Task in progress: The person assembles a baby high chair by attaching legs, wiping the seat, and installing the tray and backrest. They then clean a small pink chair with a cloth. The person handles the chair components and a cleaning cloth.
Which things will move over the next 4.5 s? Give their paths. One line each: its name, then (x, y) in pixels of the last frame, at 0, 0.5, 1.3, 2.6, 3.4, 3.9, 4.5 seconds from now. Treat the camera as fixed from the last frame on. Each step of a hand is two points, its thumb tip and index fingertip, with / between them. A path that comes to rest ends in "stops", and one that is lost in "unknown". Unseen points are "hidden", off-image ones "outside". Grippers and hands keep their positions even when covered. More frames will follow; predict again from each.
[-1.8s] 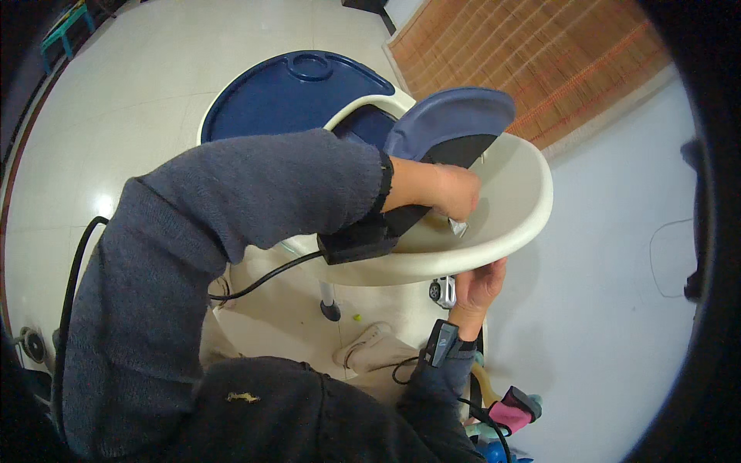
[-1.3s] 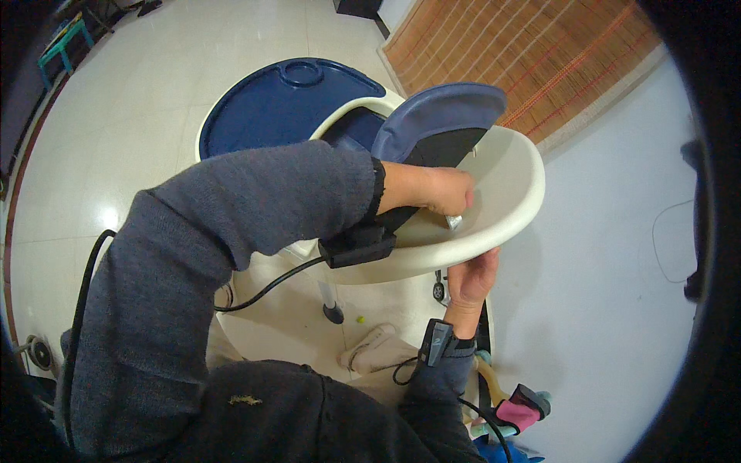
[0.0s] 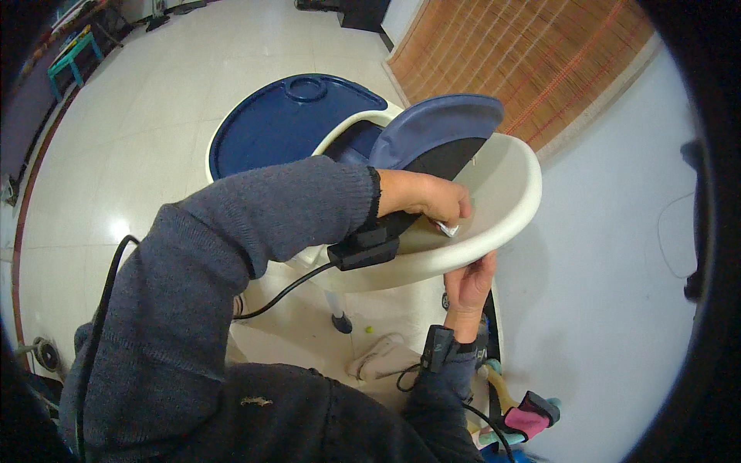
navy and cream high chair: (373, 179) (373, 182) (373, 181) (368, 180) (382, 196) (390, 190) (389, 187)
navy seat cushion: (431, 141) (431, 141) (431, 141) (431, 141) (431, 141) (437, 137) (402, 117)
light gray harness strap: (447, 229) (446, 233) (456, 235) (440, 221) (484, 247) (476, 253) (454, 189)
left hand: (450, 234)/(460, 221) (447, 235)/(430, 233) (454, 232)/(440, 231) (440, 221)/(445, 211) (468, 248)/(492, 182) (460, 234)/(494, 170) (361, 220)/(404, 174)
right hand: (494, 248)/(476, 220) (493, 252)/(475, 223) (497, 259)/(479, 227) (457, 228)/(443, 221) (497, 251)/(487, 242) (498, 265)/(494, 258) (464, 239)/(462, 225)

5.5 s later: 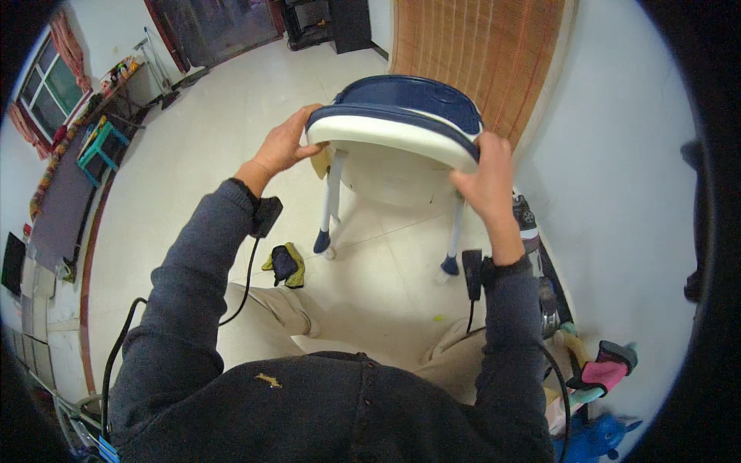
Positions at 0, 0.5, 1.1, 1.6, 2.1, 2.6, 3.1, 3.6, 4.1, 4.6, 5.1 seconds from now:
navy and cream high chair: (391, 150) (379, 163) (374, 162) (377, 164) (379, 165) (379, 165) (379, 165) (377, 164) (374, 163) (370, 160) (361, 162)
navy seat cushion: (391, 115) (341, 122) (341, 155) (328, 142) (347, 125) (351, 108) (350, 113) (343, 105) stops
light gray harness strap: (461, 155) (461, 155) (461, 155) (461, 155) (461, 155) (359, 144) (321, 136) (313, 159) (310, 169) (317, 178) (339, 188)
left hand: (325, 145)/(321, 108) (301, 128)/(280, 105) (268, 164)/(286, 147) (280, 145)/(277, 123) (304, 135)/(317, 103) (351, 141)/(348, 129) (313, 135)/(324, 95) (292, 182)/(295, 172) (305, 192)/(301, 180) (313, 192)/(308, 178) (320, 178)/(325, 177)
right hand: (460, 169)/(476, 147) (331, 187)/(365, 172) (350, 186)/(349, 189) (336, 187)/(340, 184) (359, 158)/(368, 154) (374, 146)/(363, 121) (322, 136)/(323, 141) (313, 156)/(326, 163) (308, 165)/(318, 178) (311, 174)/(323, 180) (324, 168)/(327, 172)

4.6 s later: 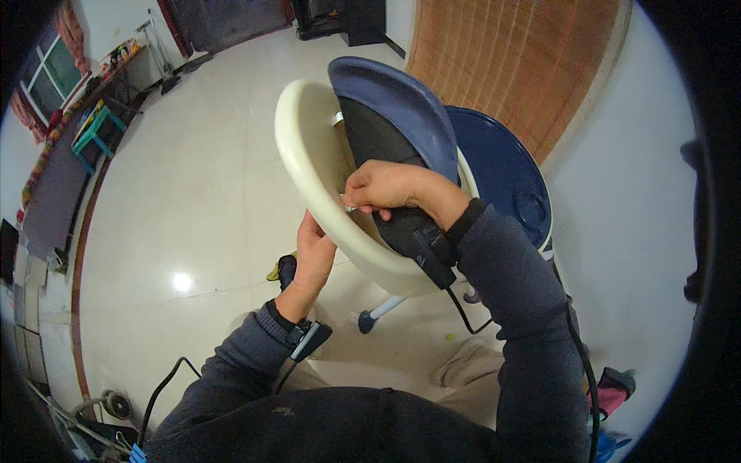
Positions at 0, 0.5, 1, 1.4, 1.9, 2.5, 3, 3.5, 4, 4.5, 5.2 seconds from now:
navy and cream high chair: (408, 185) (398, 188) (398, 188) (398, 188) (398, 188) (398, 188) (398, 188) (398, 188) (408, 201) (413, 187) (413, 187)
light gray harness strap: (347, 205) (354, 214) hidden hidden hidden hidden (353, 203) (362, 212) (409, 187) hidden hidden
left hand: (343, 222)/(336, 203) (353, 207)/(357, 204) (369, 188)/(378, 200) (361, 183)/(380, 196) (367, 196)/(376, 204) (363, 195)/(378, 203) (324, 204)/(339, 215) (309, 202)/(309, 182) (343, 236)/(326, 192) (331, 205)/(342, 202) (349, 203)/(350, 201)
right hand: (344, 203)/(358, 211) (359, 197)/(362, 201) (372, 186)/(372, 190) (371, 171)/(374, 176) (380, 189)/(379, 196) (368, 179)/(365, 190) (341, 177)/(348, 164) (394, 195)/(386, 188) (417, 175)/(420, 184) (423, 165)/(418, 170) (384, 124)/(382, 116)

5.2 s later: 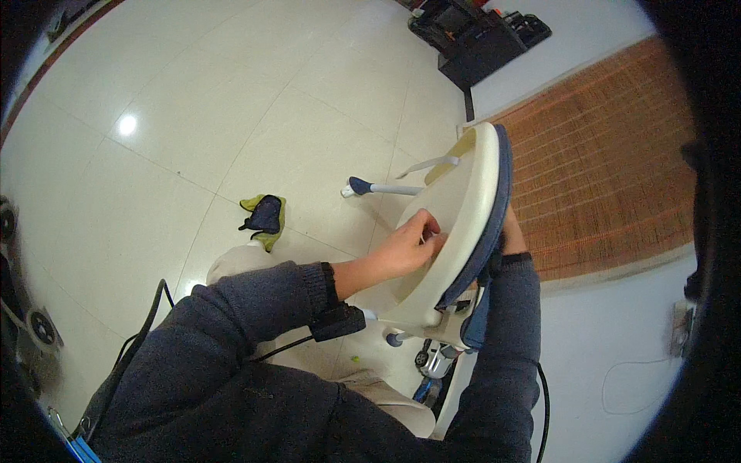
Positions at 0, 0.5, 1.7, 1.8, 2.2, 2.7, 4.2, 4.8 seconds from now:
navy and cream high chair: (446, 237) (446, 237) (460, 252) (462, 257) (451, 239) (462, 246) stops
navy seat cushion: (494, 220) (494, 220) (482, 213) (486, 221) (468, 216) (480, 241) stops
left hand: (441, 237)/(433, 231) (445, 219)/(440, 195) (410, 200)/(408, 176) (403, 209)/(399, 179) (369, 279)/(374, 256) (350, 322)/(357, 304) (304, 308)/(313, 300) (302, 323)/(312, 316)
right hand: (481, 192)/(479, 182) (478, 224)/(481, 210) (480, 338)/(464, 333) (478, 331)/(463, 327) (477, 297)/(459, 289) (411, 271)/(403, 265) outside outside

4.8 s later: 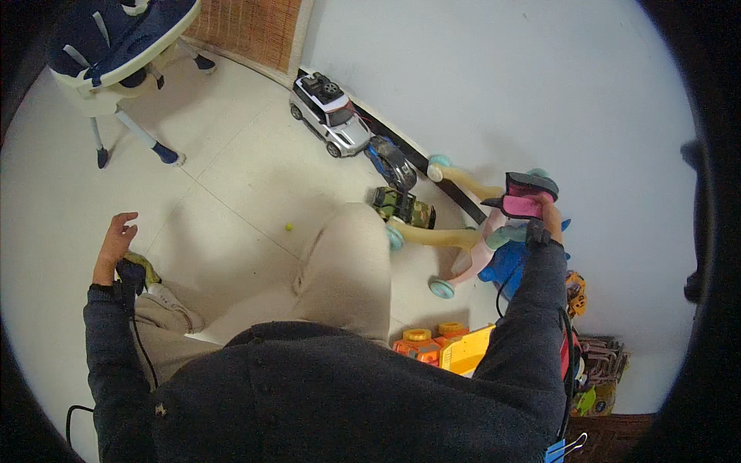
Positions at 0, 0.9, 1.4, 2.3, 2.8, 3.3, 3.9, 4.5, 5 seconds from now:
pastel baby push walker: (475, 231) (363, 91) (268, 146) (210, 183) (203, 169) (211, 175) (211, 174) (219, 182) (222, 183)
pink and gray cloth: (524, 199) (444, 17) (288, 68) (161, 165) (153, 132) (151, 171) (156, 177) (151, 148) (163, 226)
left hand: (134, 227)/(135, 215) (149, 176)/(149, 158) (153, 198)/(149, 179) (234, 202)/(217, 182) (237, 197)/(223, 186) (232, 196)/(216, 182) (236, 201)/(220, 187) (227, 203)/(215, 185) (203, 223)/(199, 199)
right hand: (537, 195)/(533, 197) (479, 14)/(470, 11) (301, 44)/(304, 45) (168, 165)/(180, 110) (152, 113)/(166, 106) (169, 157)/(181, 114) (168, 161)/(186, 124) (157, 131)/(172, 106) (190, 218)/(195, 179)

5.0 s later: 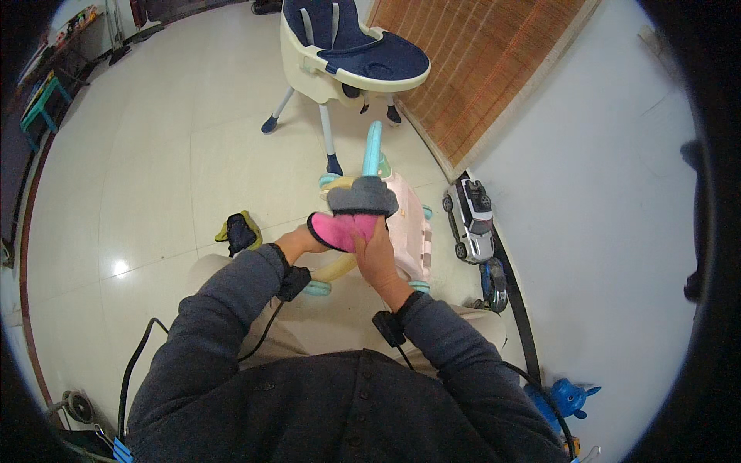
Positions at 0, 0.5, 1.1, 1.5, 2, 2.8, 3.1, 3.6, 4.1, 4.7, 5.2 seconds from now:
pastel baby push walker: (382, 226) (379, 217) (386, 222) (363, 230) (369, 226) (370, 216) (372, 220) (374, 206) (371, 216) (376, 222) (377, 214)
pink and gray cloth: (351, 216) (355, 209) (351, 205) (352, 182) (361, 161) (363, 151) (367, 164) (367, 143) (380, 179) (387, 162) (375, 134)
left hand: (347, 240)/(357, 223) (344, 185)/(356, 185) (328, 164)/(344, 168) (322, 177)/(330, 172) (349, 208)/(346, 202) (381, 216)/(359, 205) (387, 216)/(364, 202) (386, 217)/(365, 206) (390, 217)/(364, 202) (387, 220)/(365, 202) (364, 200)/(359, 202)
right hand: (354, 229)/(375, 208) (368, 196)/(375, 196) (349, 203)/(367, 189) (361, 158)/(361, 184) (354, 139)/(370, 147) (366, 128)/(373, 143) (371, 147)/(380, 157) (385, 117)/(382, 139) (383, 170)/(392, 187) (377, 174)/(392, 181) (368, 136)/(377, 139)

